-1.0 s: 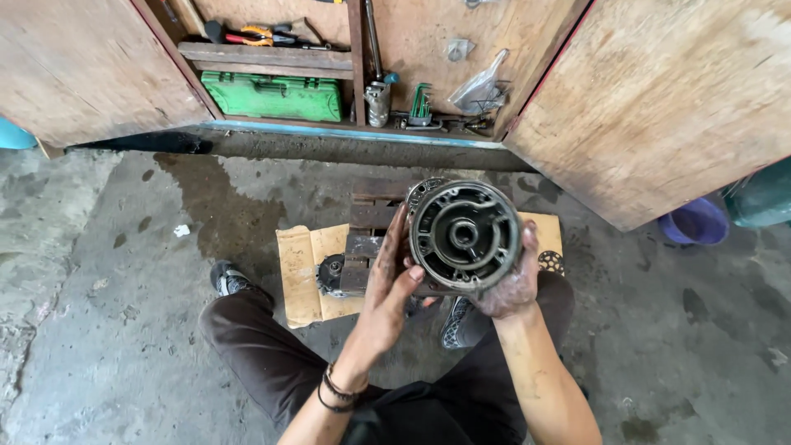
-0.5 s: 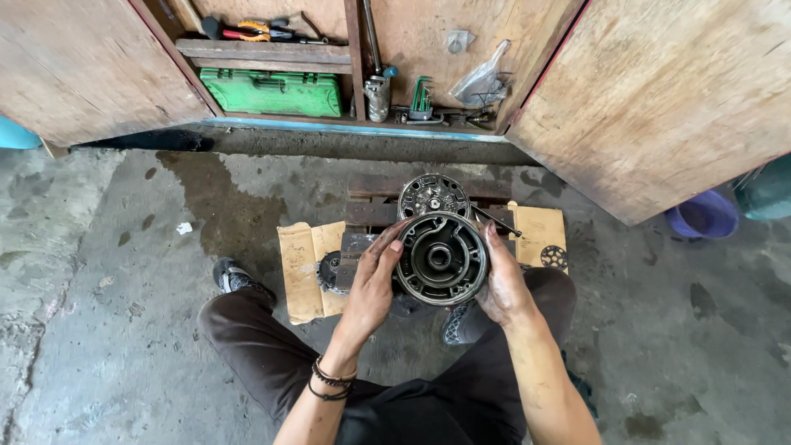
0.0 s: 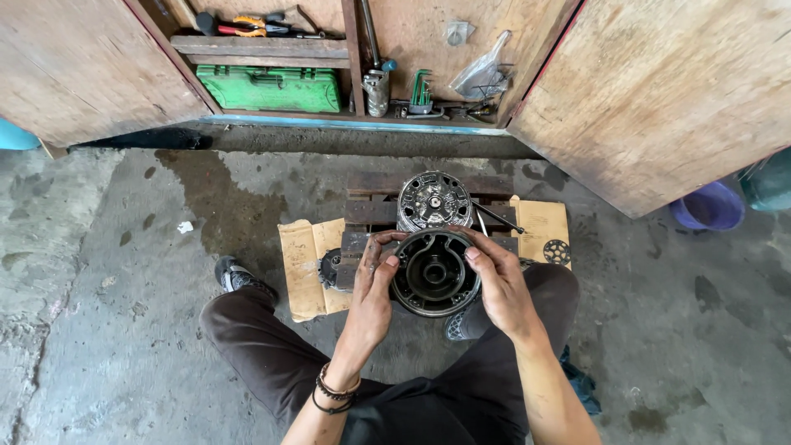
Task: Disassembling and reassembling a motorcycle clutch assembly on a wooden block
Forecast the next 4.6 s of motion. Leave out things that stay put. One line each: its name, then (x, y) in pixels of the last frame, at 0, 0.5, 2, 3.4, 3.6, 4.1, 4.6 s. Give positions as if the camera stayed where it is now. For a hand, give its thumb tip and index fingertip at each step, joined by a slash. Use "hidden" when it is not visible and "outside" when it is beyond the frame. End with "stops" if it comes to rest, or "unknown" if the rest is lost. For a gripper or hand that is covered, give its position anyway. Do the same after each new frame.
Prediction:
round metal housing cover: (435, 272) (429, 287) (418, 300) (410, 293) stops
left hand: (395, 259)/(414, 239) (403, 257)/(423, 244) (390, 271)/(408, 259) (362, 287)/(384, 254) (357, 288)/(381, 255) (360, 286)/(383, 255) (366, 288)/(384, 252)
right hand: (468, 250)/(446, 229) (461, 261)/(433, 238) (450, 281)/(435, 259) (442, 264)/(445, 256) (441, 266)/(443, 256) (449, 271)/(453, 268) (451, 270)/(455, 267)

